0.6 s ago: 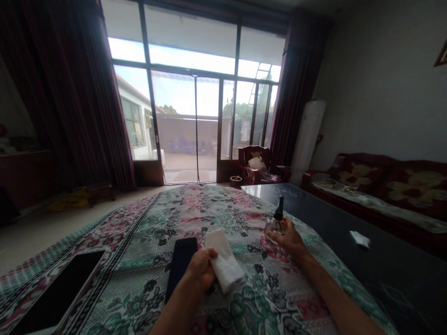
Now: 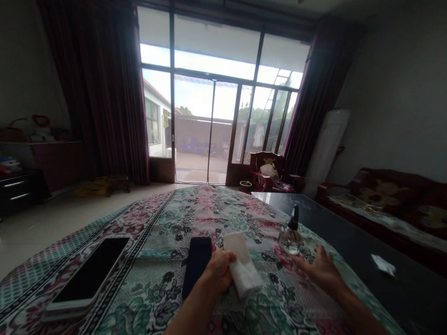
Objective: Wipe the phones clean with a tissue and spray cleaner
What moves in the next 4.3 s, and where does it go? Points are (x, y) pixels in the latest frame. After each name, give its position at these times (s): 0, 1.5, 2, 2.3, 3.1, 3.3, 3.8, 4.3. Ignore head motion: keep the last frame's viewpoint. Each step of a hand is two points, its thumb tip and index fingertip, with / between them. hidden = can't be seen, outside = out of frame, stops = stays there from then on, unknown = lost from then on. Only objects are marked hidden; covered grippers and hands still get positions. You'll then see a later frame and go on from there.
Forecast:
white tissue: (242, 264) (243, 253) (247, 240) (237, 225) (221, 230) (220, 243) (219, 276) (200, 283)
dark blue phone: (197, 263) (216, 267) (210, 265) (212, 263) (206, 265) (203, 268) (224, 255) (213, 266)
left hand: (238, 261)/(237, 246) (214, 288)/(213, 253) (209, 281)/(197, 259) (206, 279)/(200, 259) (200, 281)/(195, 253) (194, 256)/(192, 244) (218, 272)/(217, 253) (193, 275)/(207, 261)
right hand: (293, 254)/(307, 242) (251, 243)/(241, 243) (254, 232)/(252, 228) (243, 228)/(241, 223) (230, 240)/(223, 232) (220, 255)/(213, 250) (237, 262)/(220, 237) (229, 280)/(222, 246)

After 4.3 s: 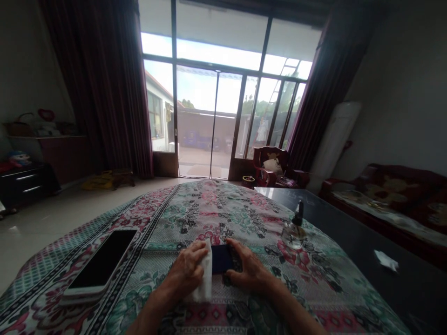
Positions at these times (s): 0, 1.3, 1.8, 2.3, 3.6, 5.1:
white tissue: (205, 274) (193, 252) (223, 239) (201, 230) (201, 230) (216, 236)
dark blue phone: (217, 259) (212, 259) (215, 243) (220, 244) (217, 240) (203, 242)
left hand: (198, 266)/(211, 253) (196, 261)/(203, 249) (228, 254)/(233, 243) (207, 240)/(208, 230) (209, 242)/(212, 231) (219, 258)/(233, 252)
right hand: (233, 272)/(226, 240) (231, 274)/(227, 242) (238, 261)/(239, 232) (236, 258)/(237, 232) (232, 251)/(230, 224) (232, 254)/(229, 226)

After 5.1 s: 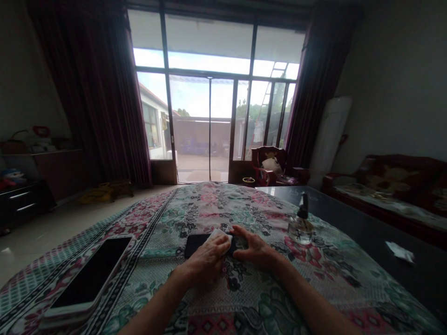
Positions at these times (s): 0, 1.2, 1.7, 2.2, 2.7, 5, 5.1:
white tissue: (218, 236) (224, 237) (230, 233) (233, 238) (220, 234) hidden hidden
dark blue phone: (204, 245) (203, 245) (204, 244) (203, 245) (212, 244) stops
left hand: (222, 261)/(237, 252) (228, 247)/(235, 252) (229, 238)/(233, 245) (231, 245)/(235, 254) (218, 239)/(224, 246) unknown

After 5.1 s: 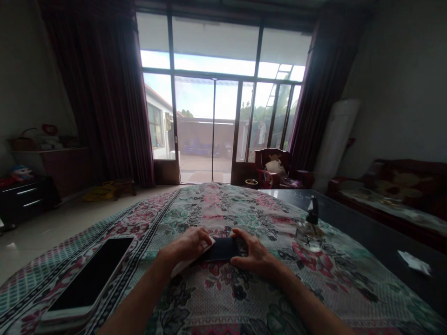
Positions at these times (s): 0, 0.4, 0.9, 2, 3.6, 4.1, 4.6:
white tissue: hidden (178, 258) (218, 238) (179, 257) hidden (181, 282) (190, 267)

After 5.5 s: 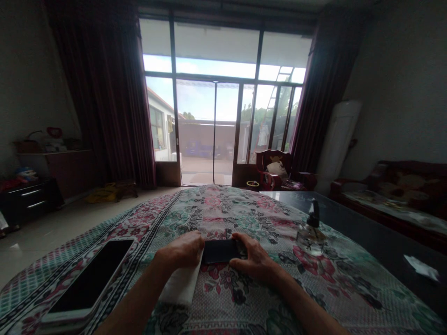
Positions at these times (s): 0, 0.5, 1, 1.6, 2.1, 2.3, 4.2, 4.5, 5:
white tissue: (183, 280) (187, 277) (216, 276) (184, 277) (205, 279) (210, 280) (190, 267) (174, 267) (201, 277)
dark blue phone: (218, 252) (219, 252) (209, 250) (220, 253) (216, 253) (209, 251) (218, 254) (216, 253) (224, 253)
left hand: (196, 257)/(203, 255) (199, 261)/(210, 253) (228, 260)/(235, 264) (200, 258)/(214, 261) unknown
right hand: (234, 263)/(232, 235) (237, 265)/(232, 235) (240, 266)/(233, 234) (242, 267)/(232, 236) (242, 266)/(232, 237) (245, 266)/(232, 237) (239, 268)/(232, 237) stops

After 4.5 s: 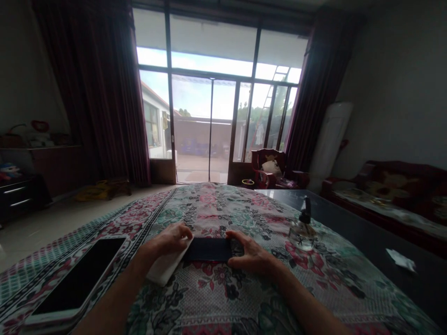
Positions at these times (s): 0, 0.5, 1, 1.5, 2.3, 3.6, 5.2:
white tissue: (168, 264) (195, 273) (195, 271) (190, 267) (190, 246) (169, 260) hidden
left hand: (185, 242)/(192, 241) (215, 254)/(213, 245) (212, 267)/(215, 260) (199, 260)/(211, 253) (193, 233)/(201, 221) (174, 248)/(183, 246) unknown

